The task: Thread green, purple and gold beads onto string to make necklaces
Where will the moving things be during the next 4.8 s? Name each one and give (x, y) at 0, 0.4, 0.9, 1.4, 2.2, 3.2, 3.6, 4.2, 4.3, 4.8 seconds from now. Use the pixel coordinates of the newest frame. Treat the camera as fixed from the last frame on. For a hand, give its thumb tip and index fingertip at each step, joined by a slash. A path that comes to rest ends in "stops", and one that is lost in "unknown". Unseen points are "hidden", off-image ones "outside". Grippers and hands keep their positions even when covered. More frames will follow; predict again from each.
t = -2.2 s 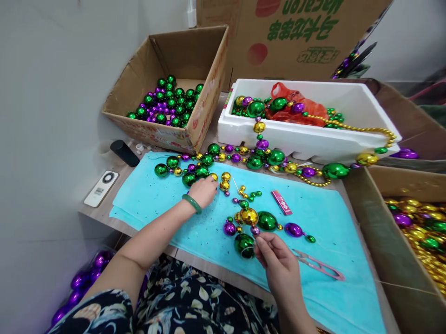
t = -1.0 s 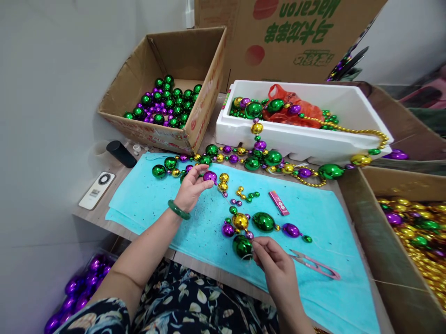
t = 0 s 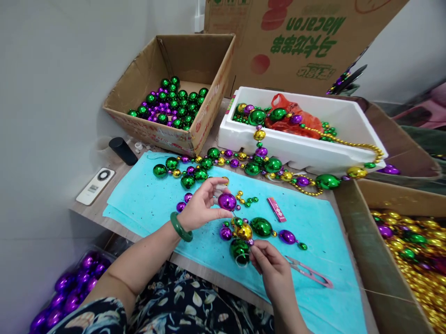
long beading needle: (236, 216) (234, 216) (233, 219) (221, 188) (234, 196) (376, 262) (298, 226) (270, 224) (261, 219) (246, 222)
partly strung bead necklace: (261, 227) (261, 228) (260, 227) (236, 238) (249, 244) (268, 226) stops
medium purple bead: (227, 201) (224, 202) (224, 207) (209, 224) (205, 219) (209, 220) (212, 225) stops
small gold bead: hidden hidden hidden hidden hidden hidden hidden hidden (243, 186) (225, 184)
left hand: (235, 218)/(227, 184) (233, 220)/(224, 186) (230, 218)/(229, 197) (230, 179)/(233, 185) (218, 237)/(217, 226) (209, 230)/(214, 216) (228, 204)/(230, 200) (249, 193)/(251, 194) (244, 184)/(247, 185) (224, 180)/(229, 182)
right hand: (251, 245)/(249, 248) (249, 243)/(247, 249) (243, 241)/(242, 239) (228, 214)/(225, 201) (228, 200)/(222, 201) (365, 288)/(355, 277) (305, 262)/(300, 259) (278, 253)/(273, 250) (274, 253)/(268, 250) (258, 246)/(253, 245)

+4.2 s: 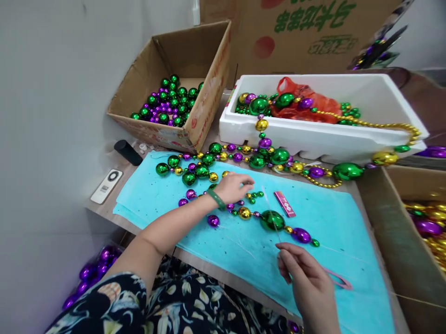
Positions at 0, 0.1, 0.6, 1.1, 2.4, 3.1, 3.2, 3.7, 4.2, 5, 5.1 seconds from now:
long beading needle: (272, 218) (262, 214) (246, 217) (244, 216) (246, 207) (241, 214) (245, 211) (220, 218) (217, 217) (223, 223) (224, 225)
small gold bead: hidden (242, 180) (221, 179) (218, 179) (258, 231) (250, 229) (254, 227) (231, 234) stops
large green bead: hidden hidden hidden hidden hidden (174, 190) (172, 188) (181, 180) (183, 186) (200, 206) (200, 208)
left hand: (250, 187)/(252, 188) (243, 178)/(246, 178) (220, 175)/(225, 177) (217, 174)/(222, 177) (211, 187)/(210, 174) (182, 192)/(176, 181) (181, 191)/(176, 181) (177, 177)/(189, 179) (177, 175)/(192, 183) (198, 212)/(209, 193) (197, 212)/(209, 195)
right hand: (279, 249)/(276, 246) (275, 248)/(270, 246) (257, 241)/(253, 240) (255, 240)/(252, 239) (259, 236)/(258, 237) (253, 234)/(252, 235) (256, 234)/(255, 234) (235, 240)/(233, 241) (233, 240)/(232, 241) (236, 239)/(234, 236) (236, 239)/(234, 237)

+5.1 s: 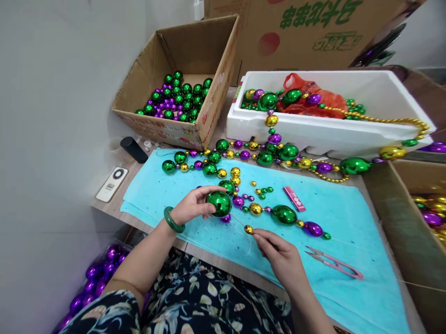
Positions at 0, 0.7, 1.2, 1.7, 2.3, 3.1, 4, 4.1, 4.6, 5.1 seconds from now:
long beading needle: (238, 221) (240, 225) (250, 210) (293, 202) (255, 198) (248, 199) (285, 206) (286, 174) (303, 196) (262, 219)
small gold bead: (249, 229) (242, 228) hidden hidden (277, 239) (270, 237) (259, 232) (257, 231) (250, 228) (250, 228)
large green bead: (218, 203) (232, 213) (256, 227) (294, 230) (264, 223) (258, 221) (256, 242) (258, 232) (261, 237) (261, 237)
small purple bead: hidden hidden hidden hidden (246, 178) (239, 180) (264, 225) (268, 232) (276, 252) (276, 252)
left hand: (217, 207)/(226, 190) (234, 215)/(239, 201) (249, 234)/(261, 212) (250, 195)/(246, 196) (247, 177)/(251, 174) (241, 179)/(245, 176) (306, 189)/(309, 194) (277, 166)/(281, 169) (226, 176)/(226, 174) (228, 168)/(231, 166)
right hand: (253, 234)/(249, 232) (248, 236)/(243, 233) (261, 239)/(261, 243) (302, 251)/(302, 252) (283, 246)/(280, 247) (276, 244)/(274, 245) (269, 230)/(266, 229) (277, 229)/(273, 228) (306, 244)/(301, 236) (275, 241)/(269, 239)

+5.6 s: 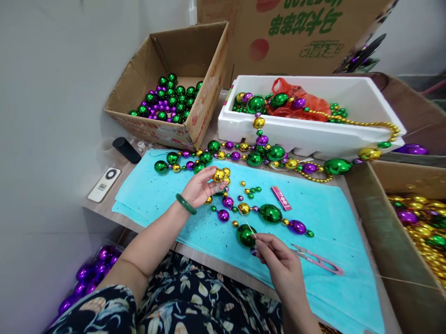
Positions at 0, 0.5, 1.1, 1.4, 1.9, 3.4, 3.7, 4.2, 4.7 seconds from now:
long beading needle: (245, 220) (245, 221) (244, 220) (244, 220) (247, 213) (255, 201) (248, 199) (236, 184) (234, 200)
medium gold bead: (219, 175) (217, 177) (215, 177) (219, 179) (231, 186) (268, 227) (259, 226) (249, 220) (243, 224)
small green bead: hidden hidden hidden hidden hidden (241, 175) (232, 172) (240, 196) (237, 210)
medium purple bead: (192, 190) (192, 190) (192, 190) (192, 190) (192, 190) (192, 190) (192, 190) (192, 190) (193, 181)
left hand: (215, 170)/(217, 168) (213, 172)/(216, 170) (212, 173)/(214, 169) (220, 179)/(218, 170) (235, 193)/(228, 171) (240, 173)/(244, 172) (230, 172)/(233, 170) (213, 173)/(216, 167) (199, 186)/(201, 180)
right hand: (256, 240)/(252, 238) (256, 240)/(252, 239) (255, 239)/(251, 240) (255, 238)/(251, 239) (259, 236)/(256, 239) (273, 239)/(269, 241) (265, 237)/(262, 239) (251, 231)/(250, 234) (247, 233)/(246, 236)

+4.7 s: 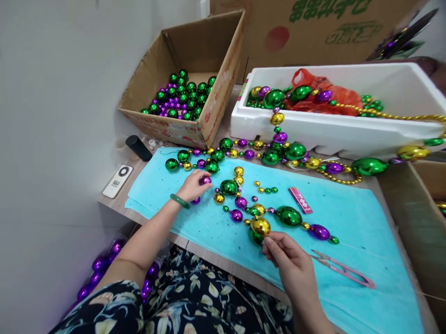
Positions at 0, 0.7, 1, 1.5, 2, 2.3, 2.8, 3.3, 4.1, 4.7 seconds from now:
long beading needle: (249, 201) (231, 199) (232, 199) (234, 198) (237, 199) (245, 203) (259, 210) (281, 187) (259, 186) (255, 188)
medium gold bead: (260, 226) (251, 227) (251, 227) (253, 227) (255, 228) (256, 226) (265, 231) (290, 232) (276, 229) (275, 231)
small green bead: (253, 212) (241, 213) (242, 212) (245, 213) (247, 212) (249, 212) (260, 218) (287, 219) (272, 215) (269, 216)
medium purple bead: (205, 180) (213, 174) (215, 175) (217, 175) (221, 176) (234, 185) (252, 193) (285, 204) (264, 201) (261, 203)
left hand: (211, 185)/(213, 178) (207, 167)/(218, 173) (208, 167)/(218, 174) (211, 168)/(220, 174) (217, 168)/(224, 174) (235, 182)/(232, 176) (257, 199)/(255, 187) (252, 185)/(257, 184) (255, 174)/(258, 169) (251, 176)/(252, 168)
right hand: (264, 236)/(263, 240) (255, 236)/(254, 240) (256, 236)/(255, 241) (258, 236)/(258, 241) (262, 237)/(261, 241) (264, 235)/(262, 239) (276, 239)/(276, 245) (301, 244)/(301, 248) (289, 241)/(288, 245) (285, 242)/(285, 248)

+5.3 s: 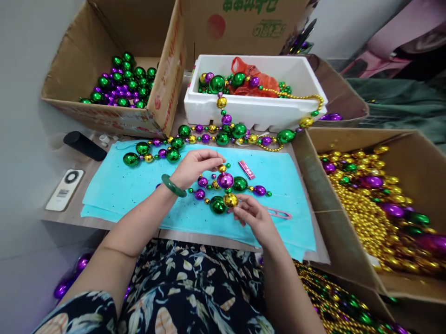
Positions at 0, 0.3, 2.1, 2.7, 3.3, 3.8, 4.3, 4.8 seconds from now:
long beading needle: (222, 163) (262, 180) hidden (217, 184) (220, 187) (227, 198) (245, 159) (245, 160)
partly strung bead necklace: (239, 185) (232, 194) hidden (240, 182) stops
medium gold bead: (231, 199) (234, 205) (197, 200) stops
small green bead: (228, 190) hidden (207, 205) stops
medium purple bead: (225, 181) (243, 200) (216, 207) stops
small gold bead: (222, 169) (249, 198) (226, 209) stops
large green bead: (173, 155) (173, 155) (173, 154) (185, 148) (193, 155) (219, 180) (252, 187) (252, 186)
left hand: (225, 161)/(223, 163) (286, 165)/(281, 169) (170, 160)/(175, 152) (177, 141)/(189, 146) (191, 154)/(193, 150) (217, 187)/(220, 167) (216, 164)/(219, 163) (219, 168)/(220, 168)
right hand: (234, 206)/(235, 197) (252, 198)/(250, 188) unknown

